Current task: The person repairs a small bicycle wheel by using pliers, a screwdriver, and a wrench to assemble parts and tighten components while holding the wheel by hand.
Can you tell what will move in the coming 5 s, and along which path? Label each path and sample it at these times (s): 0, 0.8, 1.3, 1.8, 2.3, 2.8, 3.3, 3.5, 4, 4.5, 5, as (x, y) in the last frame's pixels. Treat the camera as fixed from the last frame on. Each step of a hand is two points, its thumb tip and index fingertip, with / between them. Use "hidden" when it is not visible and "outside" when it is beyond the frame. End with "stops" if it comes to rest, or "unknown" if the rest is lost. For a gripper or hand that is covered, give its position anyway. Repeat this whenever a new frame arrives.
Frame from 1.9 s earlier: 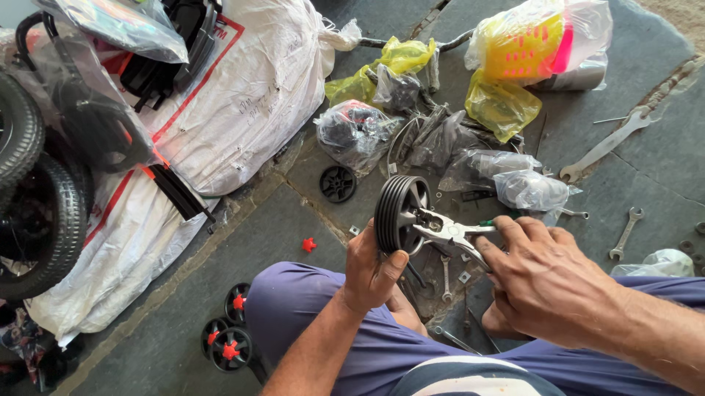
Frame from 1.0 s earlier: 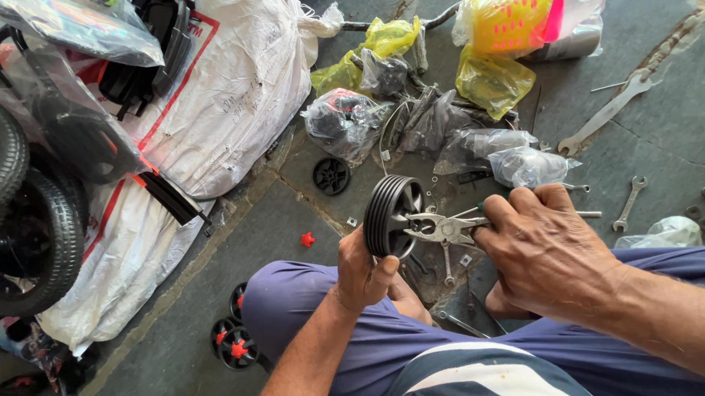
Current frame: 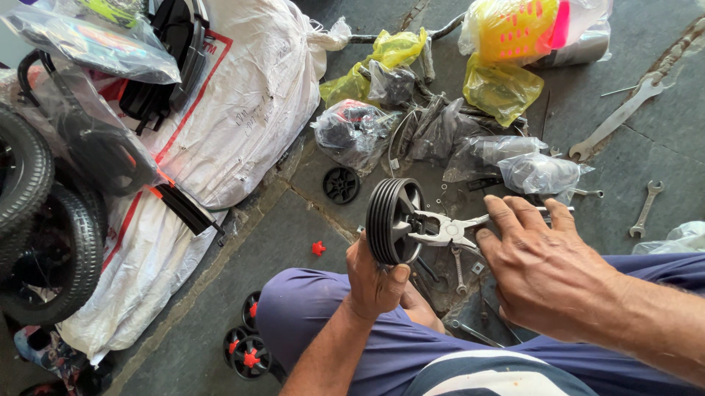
black training wheel with bracket: (395, 220) (387, 219) (378, 205) (393, 220) (396, 222) (404, 225) (407, 225) (408, 224) (400, 219) (409, 222) (414, 225)
steel combination pliers: (452, 230) (445, 224) (510, 184) (486, 213) (475, 219) (477, 228) (475, 224) (470, 221) (489, 204) (464, 203) (472, 212)
left hand: (407, 267)/(394, 220) (389, 261)/(392, 227) (355, 241)/(375, 211) (394, 251)/(394, 210) (401, 260)/(395, 214) (418, 267)/(403, 220) (417, 259)/(409, 217) (408, 252)/(411, 221) (372, 239)/(396, 223) (385, 232)/(408, 221) (399, 235)/(415, 227)
right hand: (508, 283)/(489, 225) (525, 295)/(501, 244) (495, 238)/(512, 249) (525, 263)/(501, 223) (543, 270)/(507, 217) (536, 265)/(506, 221) (549, 255)/(529, 230) (536, 240)/(533, 223) (573, 214)/(533, 183) (514, 207)/(476, 168) (520, 218)/(512, 186)

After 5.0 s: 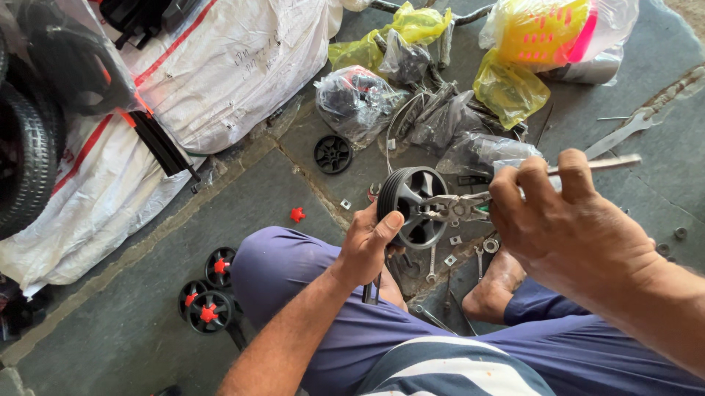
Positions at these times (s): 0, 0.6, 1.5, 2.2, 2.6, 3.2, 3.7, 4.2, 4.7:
black training wheel with bracket: (413, 207) (406, 205) (280, 213) (248, 247) (297, 229) (443, 254) (436, 256) (443, 268) (443, 274)
steel combination pliers: (462, 207) (496, 220) (411, 293) (417, 319) (417, 319) (417, 319) (417, 319) hidden hidden
red star-shaped hub cap: (297, 213) (297, 213) hidden hidden (364, 239) (462, 264) (485, 257) (456, 275) (425, 283)
left hand: (397, 213)/(412, 209) (379, 212)/(400, 196) (207, 222)/(233, 199) (163, 251)/(199, 216) (233, 232)/(255, 218) (413, 235)/(427, 243) (391, 237)/(413, 242) (409, 242)/(425, 250) (417, 246)/(430, 250)
right hand: (522, 221)/(522, 188) (544, 255)/(536, 233) (396, 272)/(401, 264) (305, 277)/(302, 269) (392, 245)/(375, 233) (467, 284)/(470, 251) (495, 278)/(498, 241) (473, 289)/(460, 256) (464, 298)/(429, 279)

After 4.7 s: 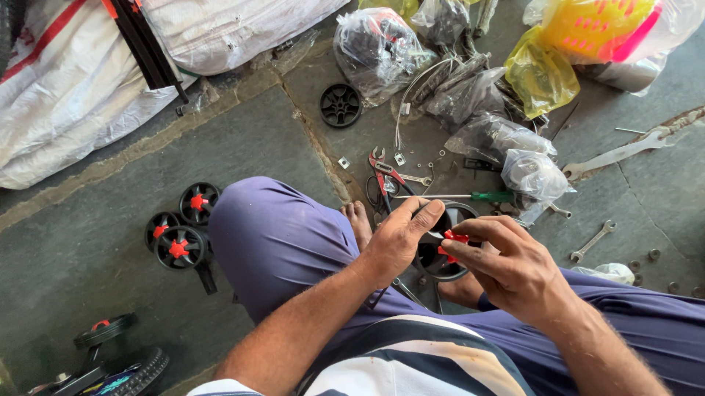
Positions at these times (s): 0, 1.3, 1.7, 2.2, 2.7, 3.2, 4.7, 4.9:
black training wheel with bracket: (446, 240) (450, 236) (447, 227) (58, 152) (195, 230) (264, 186) stops
red star-shaped hub cap: (452, 245) (451, 251) (448, 240) (84, 156) hidden hidden hidden hidden
red star-shaped hub cap: hidden hidden hidden hidden (298, 234) hidden (423, 244) (418, 239)
left hand: (434, 205)/(441, 212) (466, 268)/(441, 223) (456, 228)/(437, 211) (124, 171)/(51, 159) (219, 228)/(181, 213) (326, 228)/(327, 223) (369, 143)/(337, 121) (370, 131)/(347, 108)
right hand: (473, 267)/(446, 241) (458, 261)/(465, 206) (440, 252)/(467, 188) (464, 213)/(471, 197) (467, 240)/(469, 227) (454, 259)/(456, 234) (417, 250)/(419, 241) (412, 249)/(416, 236)

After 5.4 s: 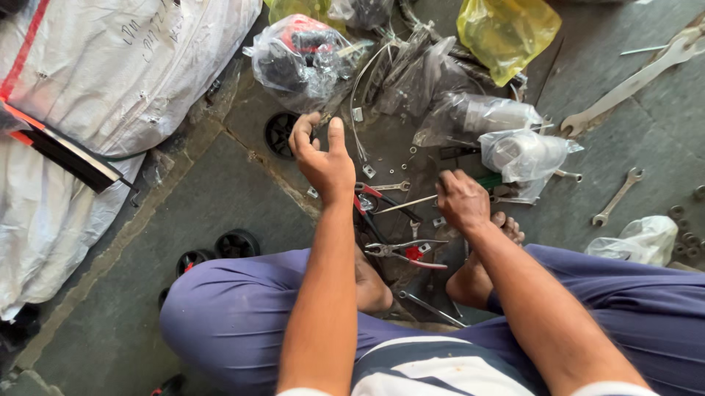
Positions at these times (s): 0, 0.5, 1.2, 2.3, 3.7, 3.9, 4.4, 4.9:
black spoked plastic wheel: (284, 134) (284, 134) (284, 134) (335, 114) (452, 247) (451, 238) (423, 199) (412, 189)
black metal bracket with axle bolt: (459, 152) (422, 155) (361, 160) (316, 123) (434, 204) (423, 207) (398, 216) hidden
clear plastic bag of hardware: (525, 155) (539, 147) (573, 211) stops
left hand: (338, 121)/(318, 115) (334, 163)/(319, 148) (317, 152)/(329, 141) (330, 122)/(329, 128) (396, 247)/(423, 208) (402, 251)/(431, 214) (409, 235)/(421, 207) (402, 208)/(408, 183)
right hand: (439, 185)/(442, 180) (480, 159)/(479, 152) (404, 192)/(393, 187) (408, 176)/(418, 124) (429, 285)/(487, 193) (433, 276)/(472, 178) (511, 154)/(483, 173) (454, 193)/(453, 188)

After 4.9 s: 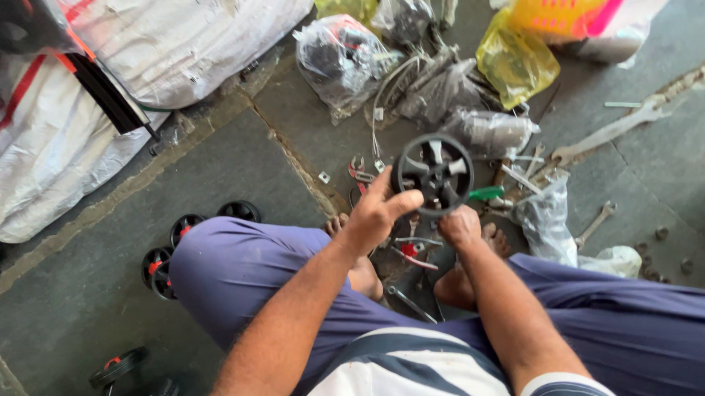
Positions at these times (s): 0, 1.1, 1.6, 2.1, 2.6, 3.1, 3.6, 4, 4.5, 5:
black spoked plastic wheel: (433, 175) (424, 183) (423, 192) (427, 206) (431, 206) (431, 206) (432, 205) (438, 200) (442, 205) (442, 214)
small metal nut: hidden hidden hidden (440, 207) (448, 206) (448, 210) (448, 204) (446, 191) (448, 197) (464, 212)
left hand: (417, 196)/(420, 178) (413, 193)/(406, 161) (421, 191)/(409, 159) (429, 204)/(419, 162) (430, 209)/(422, 161) (430, 209)/(421, 160) (430, 207)/(419, 157) (429, 206)/(429, 168) (428, 210)/(432, 172) (437, 232)/(437, 168)
right hand: (439, 214)/(439, 210) (434, 213)/(440, 210) (472, 187)/(474, 181) (453, 217)/(448, 208) (451, 218)/(453, 201) (450, 214)/(453, 201) (453, 210)/(456, 196) (488, 198)/(489, 178) (496, 193)/(498, 177) (491, 196)/(493, 187)

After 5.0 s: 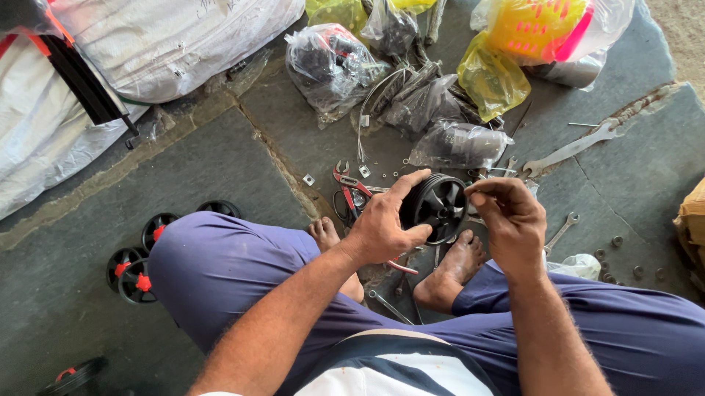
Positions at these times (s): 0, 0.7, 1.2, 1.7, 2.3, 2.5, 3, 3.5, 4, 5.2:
black spoked plastic wheel: (436, 208) (427, 205) (430, 207) (428, 208) (430, 210) (430, 212) (434, 204) (442, 201) (439, 190) (431, 194)
black metal bracket with axle bolt: hidden hidden hidden hidden hidden hidden hidden (372, 253) (389, 244) (392, 255)
small metal nut: (452, 210) (435, 206) (442, 205) (443, 207) (442, 205) (442, 205) (441, 204) (447, 201) (443, 191) (435, 196)
left hand: (426, 229)/(426, 169) (419, 208)/(409, 173) (419, 213)/(408, 175) (428, 234)/(416, 178) (429, 241)/(417, 179) (428, 241)/(417, 179) (427, 234)/(418, 172) (424, 220)/(420, 162) (423, 204)/(415, 155) (406, 197)/(407, 162)
right hand: (474, 196)/(475, 188) (465, 209)/(464, 201) (466, 206)/(467, 197) (453, 212)/(453, 202) (443, 214)/(440, 205) (443, 220)/(433, 208) (430, 255)/(464, 171) (430, 251)/(474, 167) (409, 233)/(477, 174) (400, 233)/(470, 179)

